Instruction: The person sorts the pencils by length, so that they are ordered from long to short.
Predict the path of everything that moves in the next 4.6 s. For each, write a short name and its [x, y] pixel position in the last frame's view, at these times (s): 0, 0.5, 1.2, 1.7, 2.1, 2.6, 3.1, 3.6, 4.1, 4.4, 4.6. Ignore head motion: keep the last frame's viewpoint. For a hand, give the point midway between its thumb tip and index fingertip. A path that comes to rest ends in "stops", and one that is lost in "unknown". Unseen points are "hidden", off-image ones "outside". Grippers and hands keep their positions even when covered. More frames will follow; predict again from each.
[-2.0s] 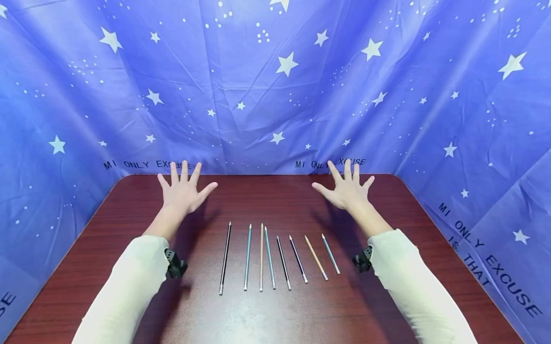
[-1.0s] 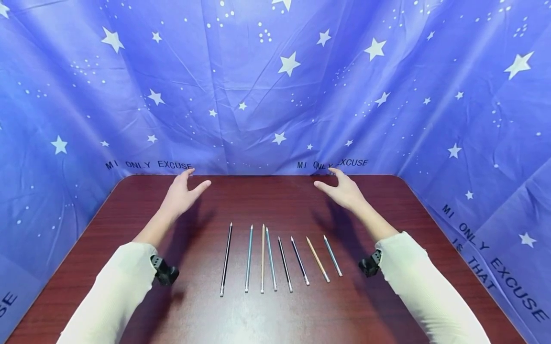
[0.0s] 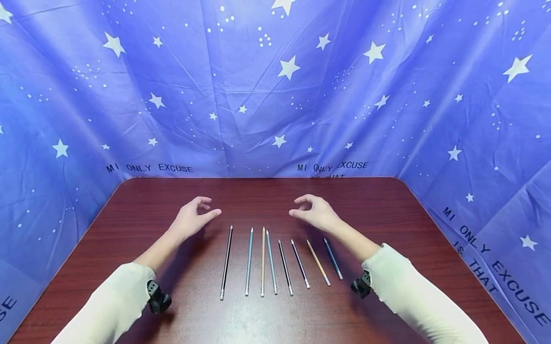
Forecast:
left hand: [217, 206] [229, 221] [233, 231] stops
right hand: [296, 208] [278, 226] [264, 239] [263, 239] [262, 239] stops

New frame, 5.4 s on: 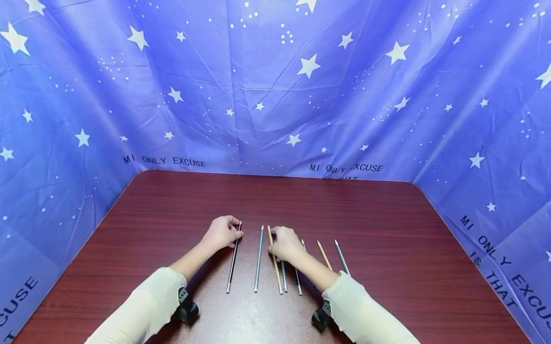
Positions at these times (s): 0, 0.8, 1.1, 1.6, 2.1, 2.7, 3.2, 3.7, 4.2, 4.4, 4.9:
long black pencil: [234, 257] [234, 257] [234, 257] [233, 255] [234, 253] [239, 247] [246, 241] [248, 236] [249, 217] [248, 210] [241, 202]
long tan pencil: [275, 260] [276, 259] [275, 259] [276, 255] [276, 253] [276, 247] [273, 241] [272, 238] [273, 238] stops
left hand: [245, 231] [245, 230] [244, 230] [242, 228] [241, 225] [244, 219] [251, 211] [252, 206] [252, 190] [252, 183] [247, 178]
right hand: [273, 239] [274, 243] [272, 242] [274, 241] [275, 237] [278, 228] [276, 222] [274, 220] [277, 219] stops

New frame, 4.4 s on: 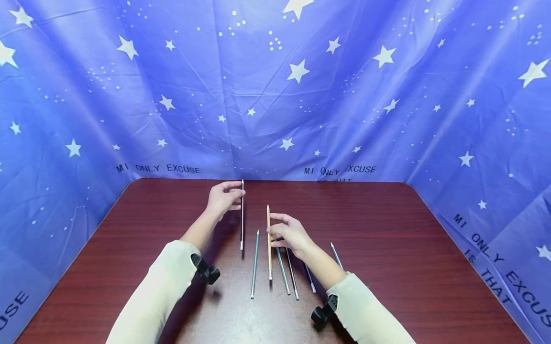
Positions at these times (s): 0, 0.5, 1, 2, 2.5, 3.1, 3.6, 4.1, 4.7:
long black pencil: [242, 215] [236, 207] [233, 214] [230, 220] stops
long tan pencil: [269, 242] [272, 242] [274, 242] [276, 233] [270, 224] [258, 213] [248, 210] [242, 213] [239, 219]
left hand: [246, 188] [241, 182] [237, 193] [235, 200] stops
right hand: [272, 223] [275, 223] [277, 224] [279, 214] [272, 207] [261, 196] [251, 194] [244, 198] [241, 205]

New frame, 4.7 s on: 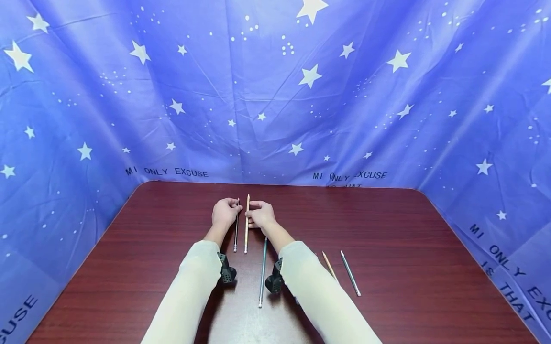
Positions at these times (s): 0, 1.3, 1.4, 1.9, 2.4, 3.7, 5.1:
left hand: [243, 204] [243, 204] [243, 204] [243, 204] [243, 204] [252, 211] [272, 248]
right hand: [249, 209] [249, 213] [249, 213] [249, 214] [251, 211] [267, 215] [285, 249]

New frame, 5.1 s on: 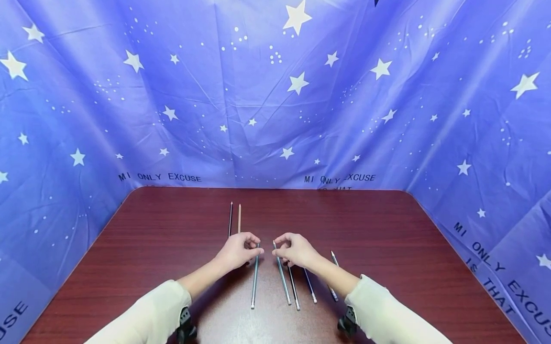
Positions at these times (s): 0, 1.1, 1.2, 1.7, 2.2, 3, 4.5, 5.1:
light blue pencil: [256, 274] [256, 273] [255, 273] [254, 272] [253, 271] [257, 263] [259, 249] [251, 230]
light blue pencil: [282, 272] [282, 272] [282, 272] [278, 273] [280, 272] [277, 262] [278, 254] [281, 251]
left hand: [264, 249] [263, 256] [263, 256] [262, 255] [261, 253] [262, 246] [261, 229] [252, 214]
right hand: [277, 250] [275, 256] [276, 256] [276, 258] [276, 256] [277, 247] [280, 239] [283, 236]

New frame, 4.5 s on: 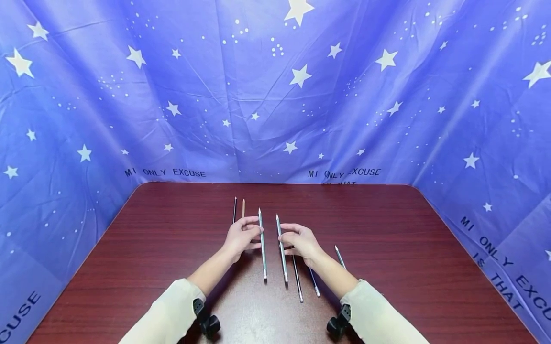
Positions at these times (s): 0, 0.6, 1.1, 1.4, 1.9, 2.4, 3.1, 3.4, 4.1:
light blue pencil: [263, 244] [254, 225] [252, 217] [255, 217] [257, 221] stops
light blue pencil: [282, 248] [284, 245] [284, 245] [283, 244] [281, 244] [283, 244] [287, 241] [287, 237] [289, 233]
left hand: [264, 224] [256, 209] [254, 202] [257, 203] [260, 208] [263, 209] stops
right hand: [283, 234] [286, 231] [285, 230] [285, 230] [284, 229] [285, 229] [289, 228] [288, 224] [291, 219]

